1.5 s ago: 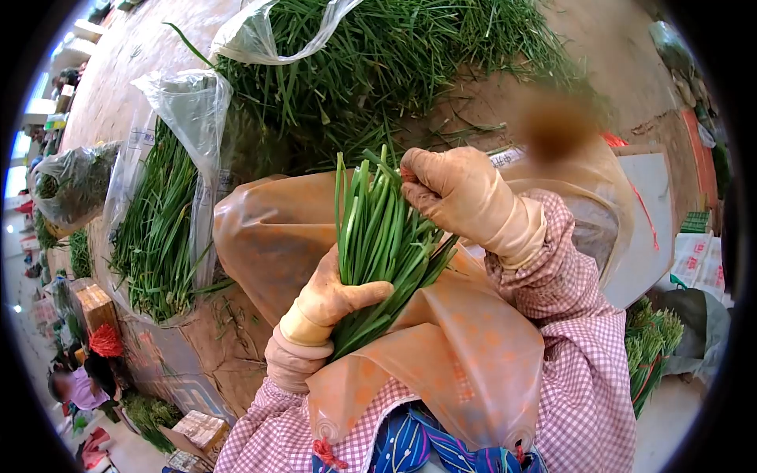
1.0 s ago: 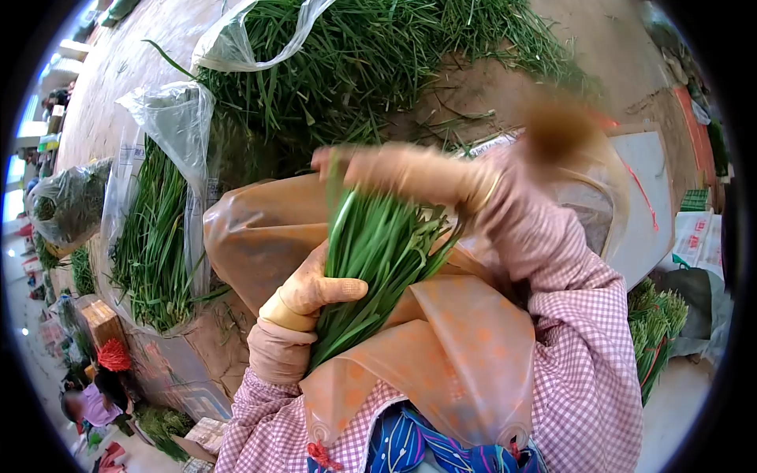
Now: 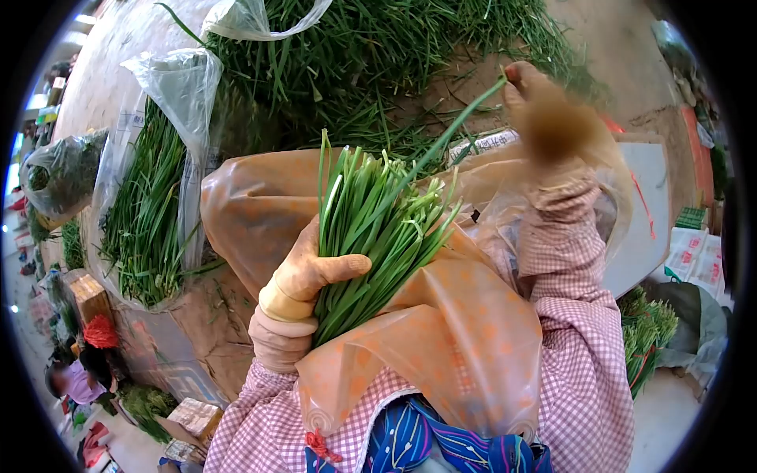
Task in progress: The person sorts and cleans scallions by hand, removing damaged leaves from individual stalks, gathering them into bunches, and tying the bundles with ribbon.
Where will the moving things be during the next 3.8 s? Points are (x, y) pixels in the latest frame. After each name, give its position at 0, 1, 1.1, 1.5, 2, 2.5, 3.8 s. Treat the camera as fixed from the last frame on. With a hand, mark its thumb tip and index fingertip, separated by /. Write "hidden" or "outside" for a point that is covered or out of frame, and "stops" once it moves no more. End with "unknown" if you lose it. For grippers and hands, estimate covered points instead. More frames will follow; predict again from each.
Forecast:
left hand: (372, 264)/(365, 198) (369, 270)/(366, 199) (372, 270)/(368, 199) (375, 273)/(371, 200) (363, 276)/(368, 198) (368, 267)/(372, 200) (367, 263)/(370, 198)
right hand: (486, 86)/(492, 80) (393, 182)/(392, 163) (396, 181)/(396, 163) (446, 40)/(446, 34) (451, 44)/(408, 45) (426, 132)/(402, 148) (479, 52)/(472, 53)

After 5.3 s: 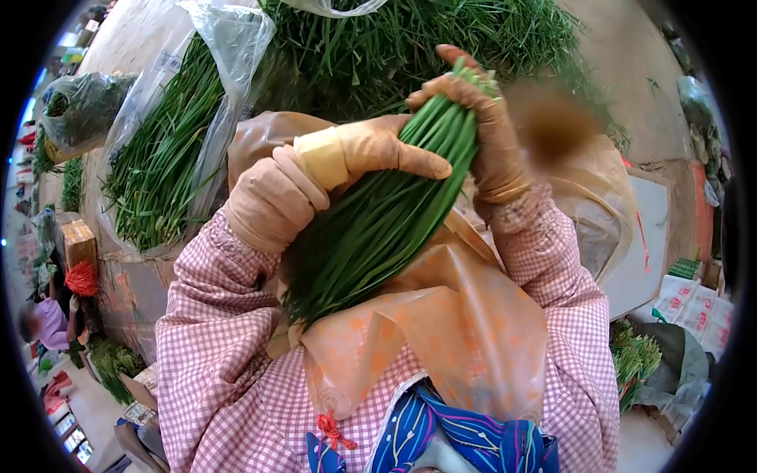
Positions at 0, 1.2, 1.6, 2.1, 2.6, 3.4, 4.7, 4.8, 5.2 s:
bunch of green scallions: (390, 207) (481, 132) (479, 123) (481, 138) (463, 149) (469, 141) (461, 138) (463, 141) (448, 142)
left hand: (449, 174)/(455, 158) (446, 56)/(453, 75) (470, 160)/(462, 141) (479, 113)/(476, 110) outside (416, 140)/(399, 132) (413, 140)/(387, 141) (421, 134)/(395, 136) (375, 77)/(383, 96)
right hand: (454, 81)/(447, 53) (570, 80)/(573, 72) (570, 81)/(576, 75) (555, 81)/(561, 76) (541, 81)/(542, 73) (578, 82)/(567, 71) (563, 83)/(555, 75) (561, 83)/(553, 76) (551, 85)/(548, 82)

